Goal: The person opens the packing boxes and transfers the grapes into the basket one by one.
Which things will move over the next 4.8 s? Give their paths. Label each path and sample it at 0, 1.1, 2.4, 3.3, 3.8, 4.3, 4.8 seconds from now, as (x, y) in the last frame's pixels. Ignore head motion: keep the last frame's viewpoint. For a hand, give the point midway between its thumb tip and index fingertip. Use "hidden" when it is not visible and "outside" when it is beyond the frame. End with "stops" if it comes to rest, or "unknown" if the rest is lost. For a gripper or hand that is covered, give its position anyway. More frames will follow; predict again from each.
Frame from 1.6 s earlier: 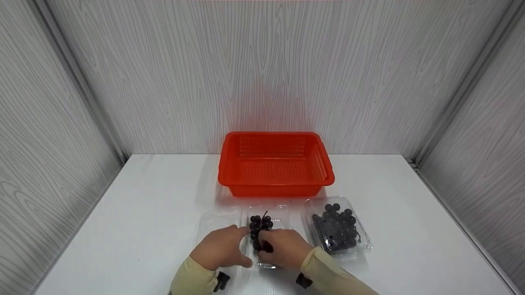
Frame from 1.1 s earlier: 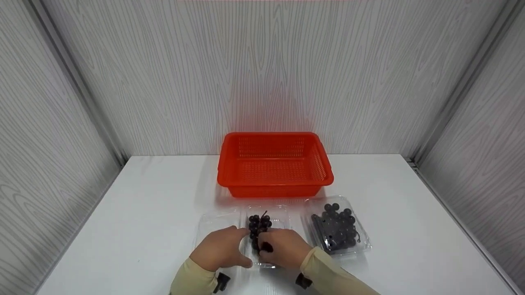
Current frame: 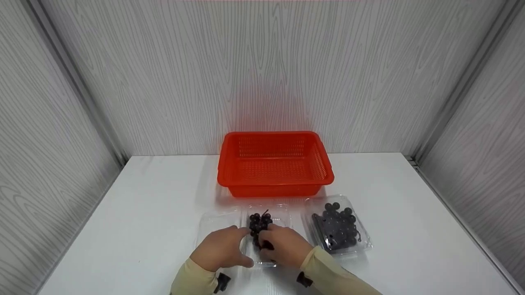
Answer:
bunch of dark grapes: (262, 229) (267, 214) (271, 210) (275, 204) (275, 203) stops
right hand: (258, 247) (264, 226) (267, 220) (270, 214) stops

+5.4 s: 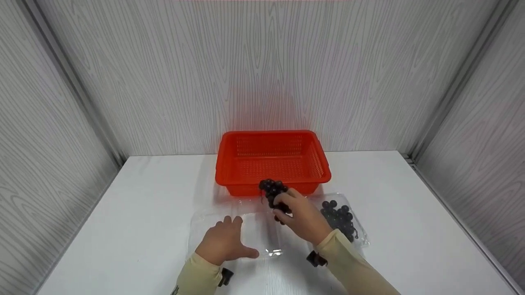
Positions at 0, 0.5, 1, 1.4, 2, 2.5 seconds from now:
bunch of dark grapes: (276, 196) (276, 193) (277, 191) (276, 190) (277, 184) (287, 177)
right hand: (270, 207) (270, 204) (271, 202) (270, 201) (270, 197) (279, 188)

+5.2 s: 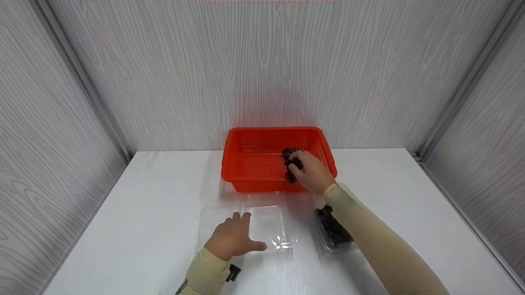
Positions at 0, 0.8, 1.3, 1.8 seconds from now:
bunch of dark grapes: (293, 163) (291, 163) (288, 167) (265, 175)

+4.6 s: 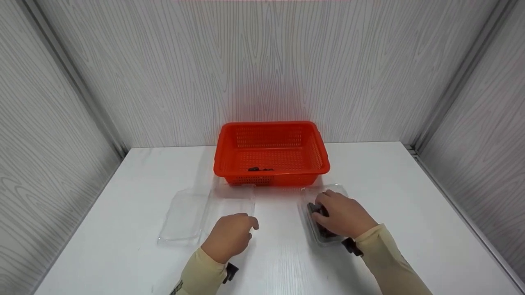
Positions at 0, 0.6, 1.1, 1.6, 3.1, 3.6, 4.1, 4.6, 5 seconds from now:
open clear plastic clamshell box: (208, 216) (192, 215) (187, 215) stops
closed clear plastic box of grapes: (328, 213) (328, 214) (328, 214) (327, 214) (308, 217) (301, 213) (299, 214) (297, 213) (290, 215)
left hand: (249, 230) (238, 226) (239, 214) (247, 206) (248, 216) (250, 218) (252, 220) (255, 218) (257, 223)
right hand: (312, 208) (313, 209) (313, 211) (319, 208) (301, 221) (293, 216) (303, 210) (301, 213) (298, 214)

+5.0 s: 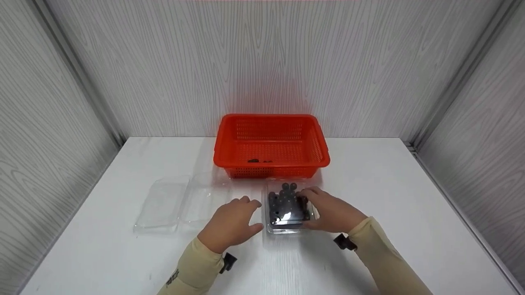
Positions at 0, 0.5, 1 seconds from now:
right hand: (297, 206) (305, 214) (298, 216)

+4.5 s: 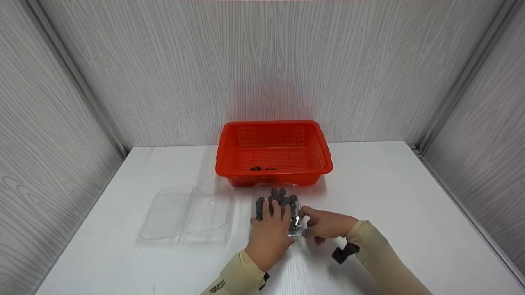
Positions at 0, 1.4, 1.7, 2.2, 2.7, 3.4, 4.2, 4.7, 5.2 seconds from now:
left hand: (288, 219) (289, 220) (289, 220) (288, 220) (298, 217) (298, 218) (299, 216) (298, 213) (296, 212)

